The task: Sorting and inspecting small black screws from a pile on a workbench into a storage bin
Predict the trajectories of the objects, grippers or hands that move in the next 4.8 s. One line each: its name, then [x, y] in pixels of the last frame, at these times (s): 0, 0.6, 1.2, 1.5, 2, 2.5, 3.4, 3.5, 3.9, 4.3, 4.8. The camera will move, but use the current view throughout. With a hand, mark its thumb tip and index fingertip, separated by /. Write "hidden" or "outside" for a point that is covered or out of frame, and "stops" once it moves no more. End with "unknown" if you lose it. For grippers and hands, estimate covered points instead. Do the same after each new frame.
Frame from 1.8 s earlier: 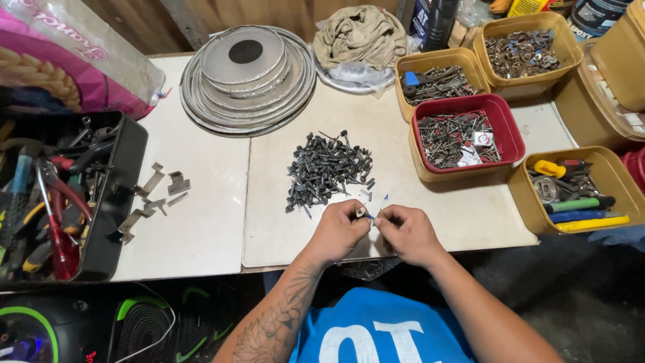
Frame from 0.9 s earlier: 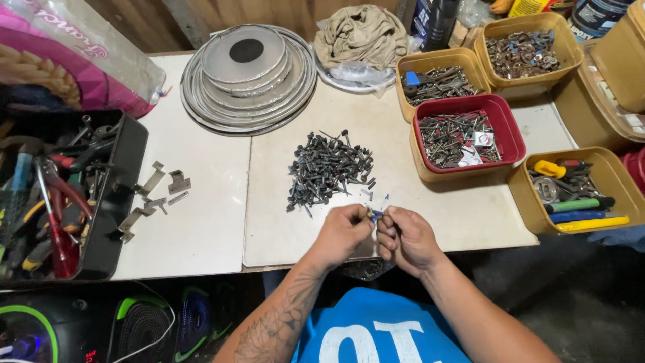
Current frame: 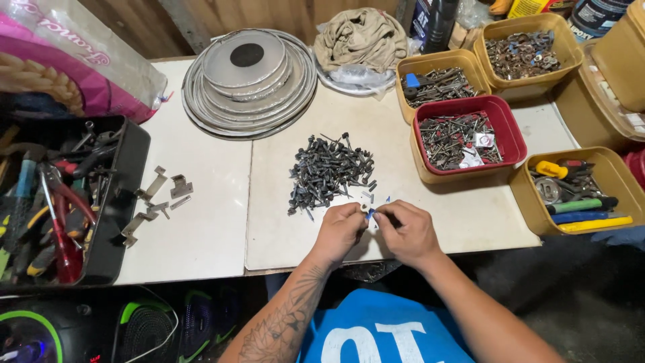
metal screw with washer: [367, 210] [366, 216] [371, 206] [370, 210] [409, 189] [398, 188] [417, 194] [415, 195] [404, 201] [379, 201] [369, 211]
left hand: [367, 222]/[367, 227] [364, 221]/[367, 220] [372, 212]/[372, 211] [370, 217]/[371, 219] [362, 222]/[363, 219] [364, 211]/[365, 209] [390, 234]/[387, 234] [366, 247]/[365, 247] [269, 276]/[273, 270] [210, 350]/[211, 349] [315, 250]/[315, 240]
right hand: [377, 213]/[375, 215] [398, 191]/[397, 212] [380, 204]/[378, 207] [379, 215]/[377, 216] [418, 186]/[416, 206] [408, 188]/[400, 196] [429, 197]/[421, 202] [428, 198]/[419, 203] [412, 205]/[408, 205] [385, 206]/[384, 204] [379, 213]/[374, 210]

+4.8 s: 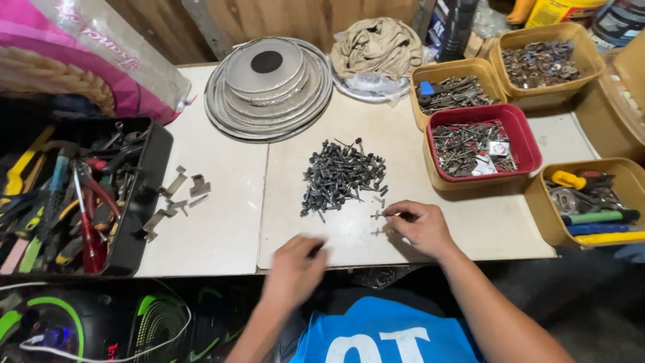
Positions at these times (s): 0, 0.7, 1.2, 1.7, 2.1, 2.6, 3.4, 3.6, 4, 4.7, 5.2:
metal screw with washer: [379, 215] [381, 224] [393, 217] [391, 216] [389, 221] [379, 226] [380, 227] [378, 227] [379, 227] [376, 226] [373, 232]
left hand: [325, 251]/[325, 241] [382, 229]/[380, 218] [254, 294]/[259, 279] [326, 279]/[336, 267] [238, 342]/[240, 334] [377, 225]/[376, 217] [376, 231]/[377, 226] [374, 230]/[375, 228] [376, 230]/[376, 233] [370, 228]/[370, 226] [373, 232]/[374, 230]
right hand: [389, 218]/[384, 215] [385, 225]/[382, 222] [396, 219]/[395, 217] [394, 223]/[393, 220] [391, 228]/[390, 222] [384, 231]/[385, 220] [382, 233]/[383, 221] [382, 231]/[383, 220] [385, 231]/[387, 217] [381, 224]/[379, 226] [382, 225]/[378, 229]

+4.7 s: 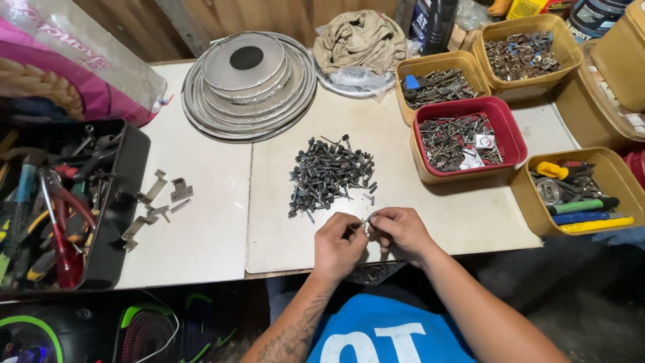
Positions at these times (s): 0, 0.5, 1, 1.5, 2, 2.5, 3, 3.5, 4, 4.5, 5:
metal screw with washer: [366, 224] [364, 230] [365, 230] [364, 225] [358, 223] [354, 207] [356, 201] hidden hidden hidden hidden
left hand: [360, 227]/[360, 225] [364, 231]/[364, 229] [362, 231]/[362, 229] [354, 223]/[357, 232] [345, 225]/[352, 231] [354, 220]/[346, 212] [293, 302]/[295, 300] [282, 301]/[280, 298] [358, 224]/[352, 212] [358, 244]/[359, 239] [339, 240]/[338, 238]
right hand: [371, 222]/[369, 224] [372, 223]/[369, 227] [373, 226]/[369, 227] [373, 228]/[370, 229] [377, 227]/[372, 227] [378, 231]/[374, 229] [379, 225]/[375, 224] [363, 197]/[360, 186] [362, 211]/[364, 207] [361, 244]/[365, 231] [399, 224]/[398, 215]

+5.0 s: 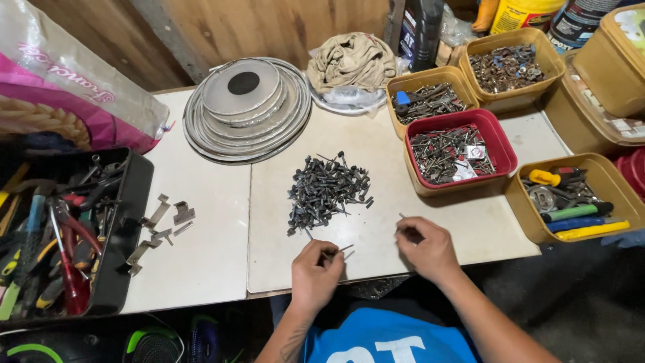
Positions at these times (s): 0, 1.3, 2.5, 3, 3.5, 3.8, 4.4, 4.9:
left hand: [339, 254]/[338, 253] [360, 231]/[359, 216] [359, 209]/[356, 198] [362, 208]/[357, 201] [366, 238]/[365, 226] [363, 237]/[361, 228] [351, 232]/[348, 222] [371, 241]/[369, 229]
right hand: [398, 236]/[397, 227] [419, 200]/[418, 194] [403, 203]/[399, 195] [410, 215]/[409, 209] [369, 232]/[368, 230] [368, 234]/[368, 231] [390, 212]/[389, 203] [380, 233]/[378, 236]

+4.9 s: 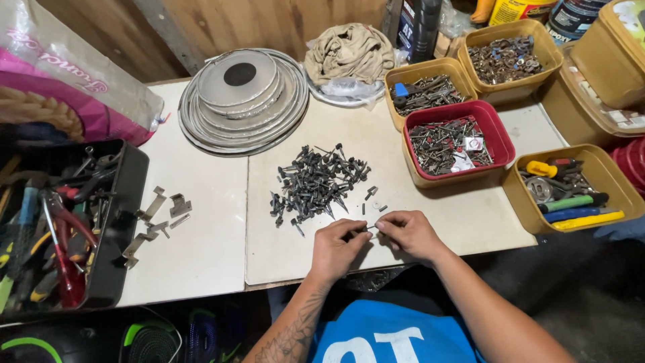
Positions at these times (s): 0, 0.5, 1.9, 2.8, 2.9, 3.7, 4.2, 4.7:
left hand: [369, 234]/[368, 222] [375, 235]/[372, 223] [368, 245]/[372, 240] [423, 169]/[415, 140] [407, 175]/[405, 156] [46, 334]/[60, 328] outside/[11, 359] outside/[9, 348]
right hand: [378, 226]/[376, 229] [379, 225]/[375, 229] [371, 243]/[371, 232] [464, 148]/[478, 128] [479, 160]/[489, 145] [414, 198]/[415, 192] [408, 197]/[410, 189] [402, 203]/[402, 194]

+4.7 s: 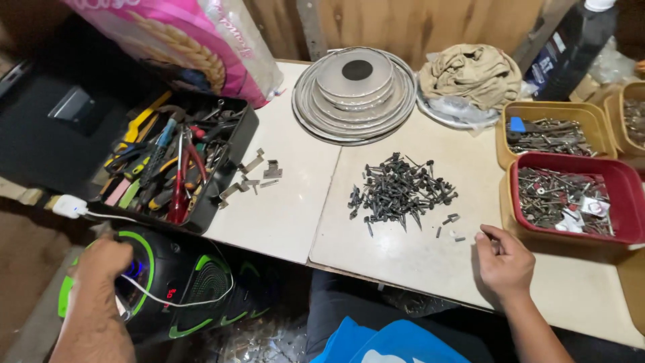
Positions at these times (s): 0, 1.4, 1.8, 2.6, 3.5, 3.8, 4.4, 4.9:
thin dark screw: hidden hidden hidden hidden [406, 230] [433, 246] [432, 256] [435, 258]
left hand: [123, 255]/[116, 236] [126, 250]/[121, 238] [129, 243]/[118, 235] [417, 229]/[418, 228] [406, 238]/[407, 228] [427, 250]/[430, 239] [427, 258]/[431, 252] [423, 261]/[427, 252]
right hand: [482, 235]/[484, 227] [486, 231]/[489, 222] [485, 231]/[488, 223] [484, 234]/[486, 226] [427, 236]/[431, 232] [436, 255]/[435, 243] [436, 263]/[436, 258] [448, 264]/[445, 257]

